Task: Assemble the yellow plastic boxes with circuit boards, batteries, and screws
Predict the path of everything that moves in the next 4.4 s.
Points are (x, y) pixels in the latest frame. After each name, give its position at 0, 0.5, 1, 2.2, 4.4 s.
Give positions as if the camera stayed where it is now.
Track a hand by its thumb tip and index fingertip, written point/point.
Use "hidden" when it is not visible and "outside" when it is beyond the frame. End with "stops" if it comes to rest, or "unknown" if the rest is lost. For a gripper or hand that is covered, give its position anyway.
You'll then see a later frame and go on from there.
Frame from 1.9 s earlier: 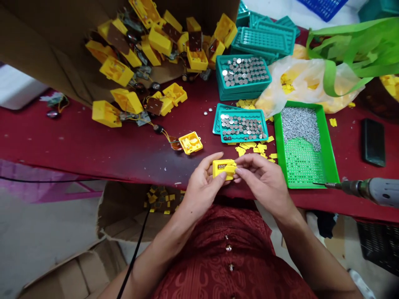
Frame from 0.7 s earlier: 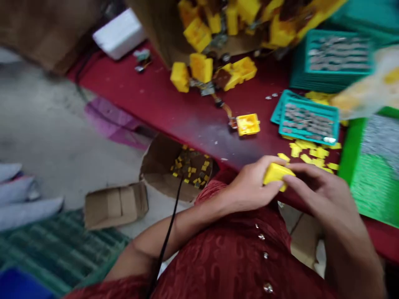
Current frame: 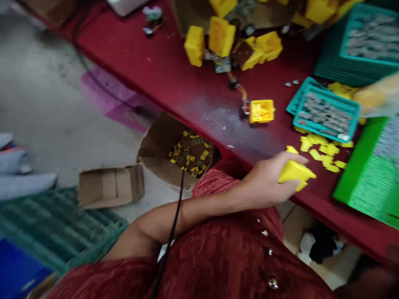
yellow plastic box: (296, 174) (305, 173) (321, 172) (320, 176) (328, 203)
small yellow battery cover: (298, 169) (305, 169) (321, 168) (320, 171) (329, 198)
left hand: (293, 183)/(305, 164) (322, 181)/(307, 161) (340, 181)/(320, 162) (340, 178)/(321, 165) (347, 209)/(341, 209)

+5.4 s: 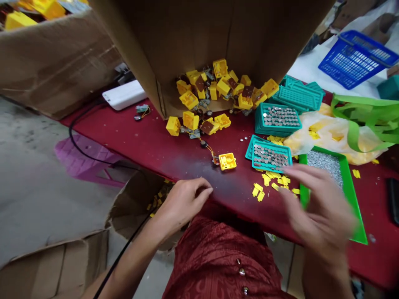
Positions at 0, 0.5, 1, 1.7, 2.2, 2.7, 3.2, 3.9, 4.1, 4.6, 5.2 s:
yellow plastic box: (228, 161) (226, 180) (192, 192) (199, 193) (201, 192) (200, 190) (203, 193) (236, 191) (238, 191) (240, 192) (242, 191)
small circuit board with wired speaker: (216, 160) (215, 167) (199, 174) (208, 177) (211, 179) (211, 176) (211, 176) (241, 176) (243, 174) (246, 176) (249, 177)
left hand: (211, 188)/(214, 193) (220, 189)/(223, 179) (189, 184)/(195, 180) (197, 183)/(204, 180) (201, 182)/(206, 182) (202, 179)/(205, 180) (200, 178)/(210, 187) (243, 188)/(242, 180) (246, 190)/(243, 180) (246, 192)/(244, 181) (256, 197)/(249, 184)

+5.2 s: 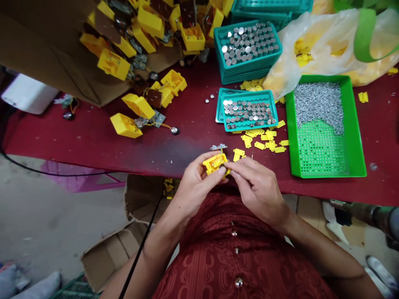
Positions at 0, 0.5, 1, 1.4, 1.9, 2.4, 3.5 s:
yellow plastic box: (215, 164) (212, 170) (211, 181) (202, 188) (184, 185) (196, 181) (212, 178)
small circuit board with wired speaker: (219, 147) (217, 149) (221, 155) (218, 157) (186, 205) (198, 197) (215, 182)
left hand: (228, 168)/(222, 154) (227, 171)/(217, 157) (226, 186)/(226, 165) (216, 186)/(218, 175) (176, 195)/(195, 168) (198, 190)/(203, 169) (221, 193)/(218, 164)
right hand: (233, 172)/(221, 169) (246, 167)/(238, 160) (233, 156)/(225, 153) (220, 154)/(225, 161) (195, 207)/(191, 207) (206, 196)/(204, 201) (227, 179)/(221, 187)

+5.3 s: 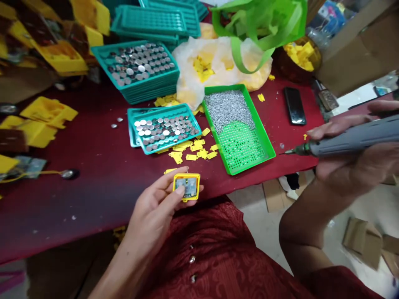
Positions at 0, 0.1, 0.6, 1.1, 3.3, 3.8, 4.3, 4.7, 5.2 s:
yellow plastic box: (186, 187) (189, 185) (190, 183) (190, 182) (218, 198) (198, 196) (141, 206) (129, 192) (129, 189)
grey electric screwdriver: (355, 139) (345, 135) (317, 141) (312, 144) (259, 210) (295, 174) (304, 140) stops
small circuit board with wired speaker: (186, 188) (189, 186) (189, 184) (190, 183) (219, 198) (200, 196) (134, 205) hidden hidden
left hand: (191, 185)/(188, 169) (195, 184)/(191, 169) (197, 180)/(191, 167) (196, 179)/(191, 168) (222, 195)/(229, 187) (196, 194)/(201, 177) (143, 204)/(156, 176) (116, 187)/(137, 173) (119, 183)/(139, 171)
right hand: (398, 138)/(317, 100) (380, 139)/(339, 107) (286, 154)/(260, 120) (297, 151)/(267, 117) unknown

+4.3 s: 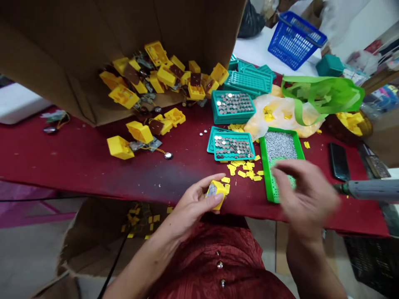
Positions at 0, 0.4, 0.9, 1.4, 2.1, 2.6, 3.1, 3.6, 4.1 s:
yellow plastic box: (216, 194) (209, 181) (210, 179) (211, 179) (214, 189) (214, 186) (217, 196) (219, 194) (224, 199)
silver button batteries: hidden hidden (234, 158) (217, 167) (221, 179) (220, 180) hidden hidden hidden
left hand: (226, 192)/(224, 177) (208, 175)/(213, 170) (211, 172)/(216, 169) (211, 173)/(216, 170) (213, 183)/(221, 180) (213, 183)/(218, 173) (218, 190)/(224, 184) (219, 188)/(224, 186) (223, 190)/(229, 192)

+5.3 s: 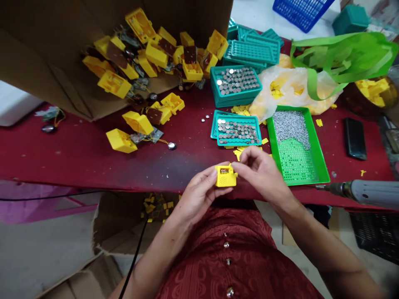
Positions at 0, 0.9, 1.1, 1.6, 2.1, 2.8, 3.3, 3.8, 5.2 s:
yellow plastic box: (226, 175) (214, 168) (216, 168) (222, 173) (225, 174) (211, 167) (223, 171) (225, 174) (238, 177)
small yellow battery cover: hidden hidden hidden hidden hidden (237, 171) (233, 167) (227, 171) (238, 173)
silver button batteries: (224, 171) (212, 164) (216, 166) (222, 172) (223, 169) (208, 164) (221, 168) hidden hidden
left hand: (223, 171)/(230, 165) (215, 165)/(216, 157) (221, 169)/(219, 158) (229, 178)/(226, 164) (231, 171)/(231, 163) (216, 165)/(215, 157) (230, 172)/(224, 158) (230, 178)/(226, 159) (250, 180)/(239, 165)
right hand: (232, 164)/(241, 164) (222, 160)/(222, 163) (220, 166)/(220, 169) (222, 173)/(238, 168) (237, 170)/(237, 173) (237, 174)/(236, 174) (238, 168)/(232, 170) (231, 173)/(232, 173) outside/(341, 191)

